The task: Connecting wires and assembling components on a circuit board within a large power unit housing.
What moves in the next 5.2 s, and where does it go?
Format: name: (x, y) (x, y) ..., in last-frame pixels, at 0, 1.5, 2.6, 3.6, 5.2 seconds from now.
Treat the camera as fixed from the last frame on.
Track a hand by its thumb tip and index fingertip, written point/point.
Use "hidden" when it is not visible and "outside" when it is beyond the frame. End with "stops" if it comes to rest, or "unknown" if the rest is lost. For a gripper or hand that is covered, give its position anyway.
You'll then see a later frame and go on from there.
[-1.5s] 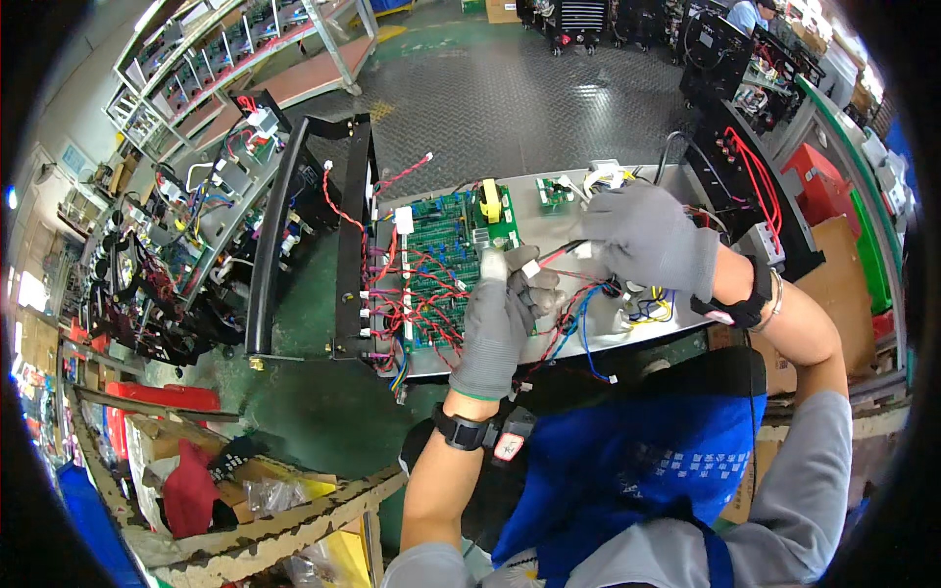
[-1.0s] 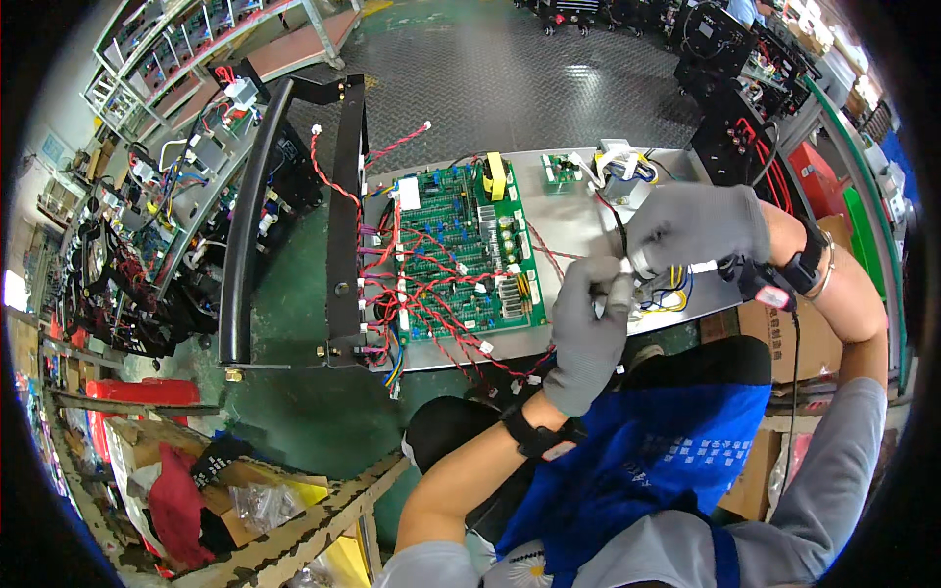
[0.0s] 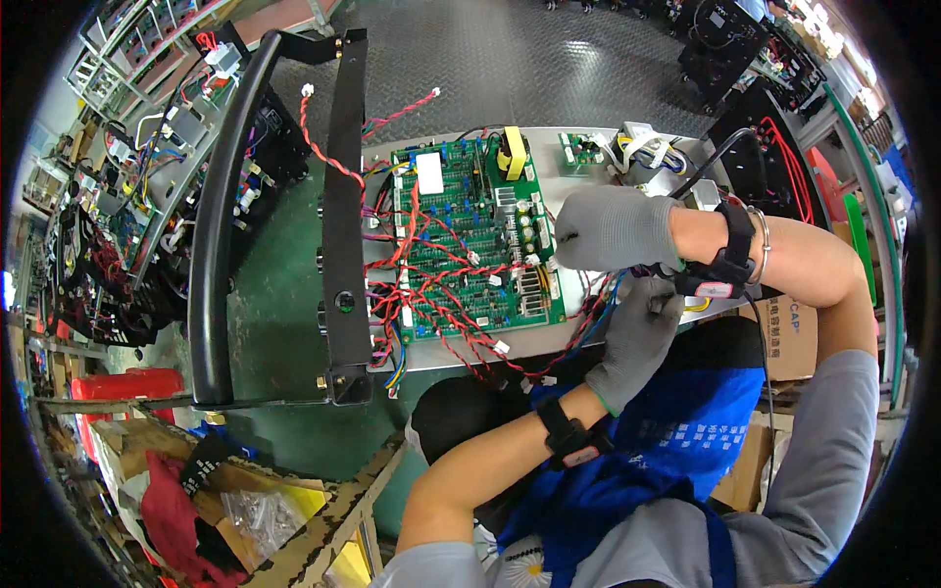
long black cable with white plug: (697, 175) (698, 307) stops
white sleeved cable: (644, 148) (606, 152) hidden hidden (662, 80)
left hand: (677, 301)/(668, 291) (674, 303)/(662, 293) (575, 181)/(575, 170) (651, 256)/(637, 232) (662, 335)/(659, 303)
right hand: (565, 254)/(581, 250) (646, 155)/(635, 137) (598, 187)/(598, 177) (603, 137)/(605, 129) (543, 220)/(549, 205)

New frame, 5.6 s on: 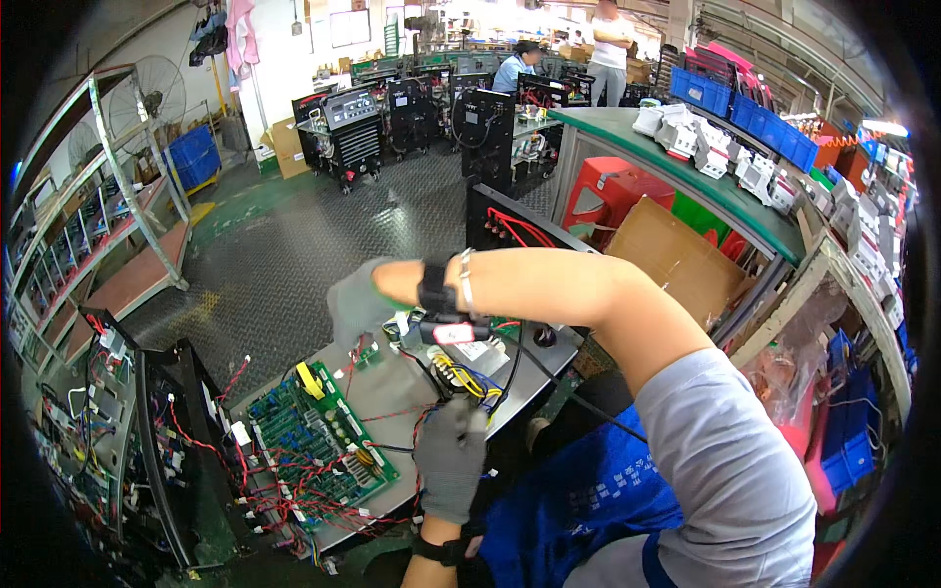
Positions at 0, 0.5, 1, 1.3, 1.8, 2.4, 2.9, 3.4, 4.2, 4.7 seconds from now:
thin red wire with white plug: (350, 367) (347, 364) (355, 373) (348, 371) (336, 367) (323, 363) (338, 376) (353, 387) (335, 375) (323, 366)
short black-sleeved wire with white plug: (426, 375) (426, 375) (411, 375) (402, 375) (407, 360) (424, 377) stops
left hand: (479, 419)/(462, 407) (379, 398)/(377, 384) (385, 387)/(388, 376) (387, 385)/(390, 374) (386, 384)/(373, 362) (371, 377)/(368, 377) (392, 373)/(348, 361) (414, 370)/(417, 373) (379, 373)/(385, 377) (343, 374)/(348, 373)
right hand: (363, 347)/(353, 341) (367, 336)/(345, 336) (405, 382)/(390, 377) (409, 382)/(400, 372) (400, 377)/(393, 369) (436, 317)/(418, 302) (441, 350)/(428, 324) (423, 360)/(416, 335) (419, 362)/(410, 338) (419, 360)/(419, 341)

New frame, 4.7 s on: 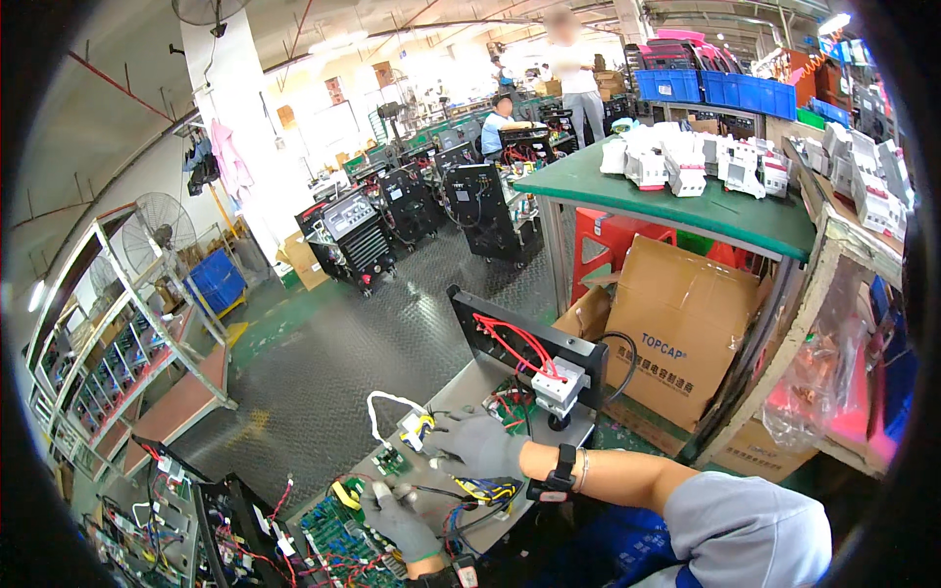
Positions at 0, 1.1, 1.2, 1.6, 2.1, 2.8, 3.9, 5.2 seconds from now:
left hand: (375, 485)/(381, 482) (389, 481)/(392, 474) (390, 481)/(394, 473) (379, 482)/(391, 484) (381, 486)/(385, 479) (393, 485)/(390, 480) (400, 482)/(400, 474) (403, 481)/(401, 473)

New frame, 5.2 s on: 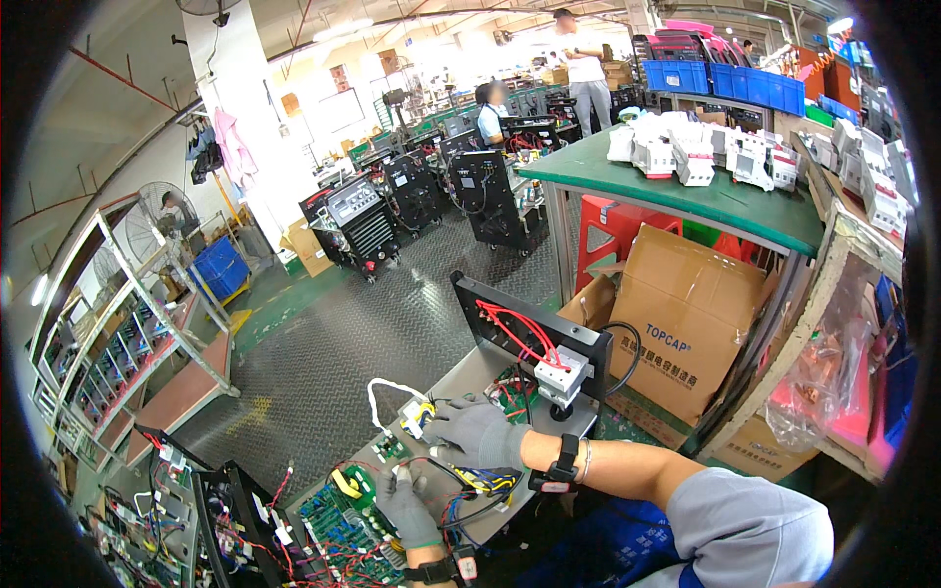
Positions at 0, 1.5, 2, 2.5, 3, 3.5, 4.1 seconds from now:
short black-sleeved wire with white plug: (443, 469) hidden (436, 476) (428, 488) (426, 492) (424, 497) hidden
left hand: (403, 469)/(401, 461) (402, 474)/(401, 465) (388, 485)/(390, 475) (380, 490)/(372, 478) (387, 497)/(381, 485) (399, 498)/(397, 484) (412, 489)/(404, 476)
right hand: (440, 453)/(437, 434) (435, 459)/(427, 436) (432, 461)/(430, 442) (434, 457)/(431, 443) (413, 489)/(401, 458) (419, 500)/(386, 469) (423, 490)/(410, 475)

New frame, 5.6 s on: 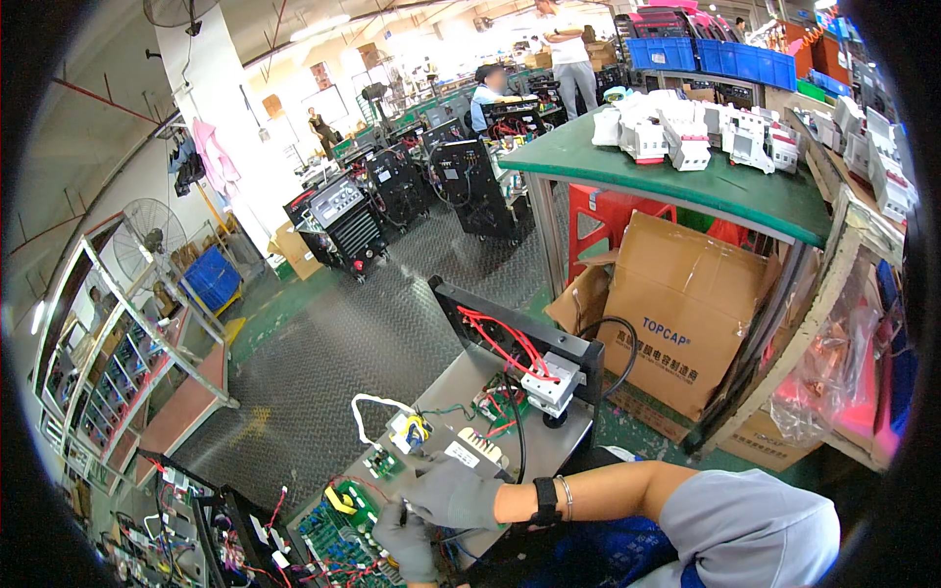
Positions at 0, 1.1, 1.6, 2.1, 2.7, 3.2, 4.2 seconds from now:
short black-sleeved wire with white plug: hidden hidden hidden hidden (446, 513) (443, 505) (438, 490)
left hand: (417, 500)/(415, 498) (419, 497)/(419, 498) (430, 482)/(427, 470) (432, 498)/(439, 496) (444, 515)/(440, 515) (405, 535)/(401, 536) (483, 525)/(444, 511)
right hand: (419, 507)/(418, 500) (416, 503)/(411, 493) (597, 436)/(595, 420) (687, 503)/(694, 493) (661, 495)/(669, 486) (687, 451)/(684, 448) (395, 493)/(414, 491)

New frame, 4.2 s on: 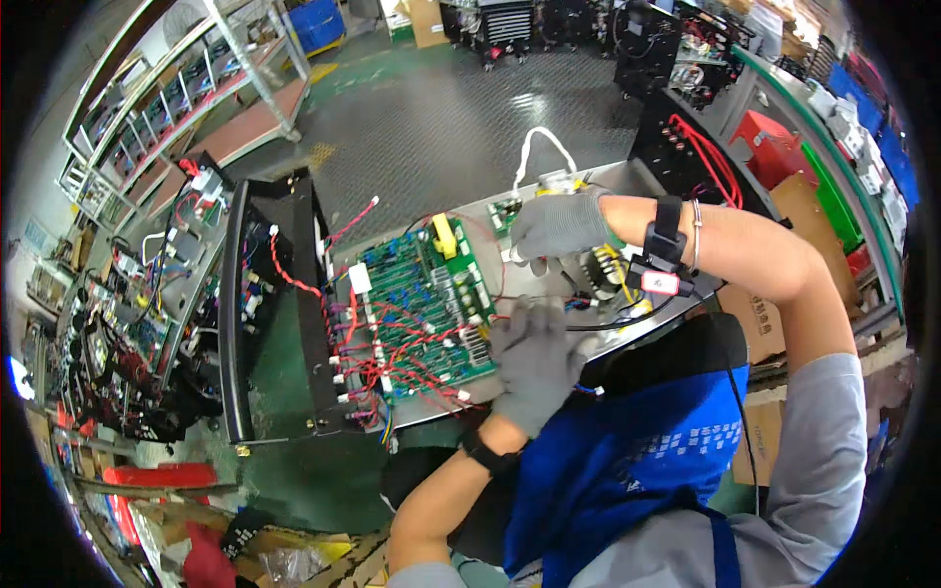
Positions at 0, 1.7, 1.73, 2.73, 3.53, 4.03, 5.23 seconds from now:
short black-sleeved wire with white plug: (566, 276) (555, 279) (556, 280) (547, 282) hidden hidden (538, 278)
left hand: (580, 341)/(548, 305) (598, 351)/(562, 308) (598, 351)/(562, 308) (600, 353)/(563, 309) (561, 363)/(559, 336) (577, 373)/(579, 348) (586, 365)/(577, 341)
right hand: (518, 258)/(534, 267) (498, 256)/(526, 259) (496, 260)/(521, 261) (485, 265)/(505, 267) (460, 273)/(454, 258) (537, 316)/(535, 301) (565, 262)/(555, 252)

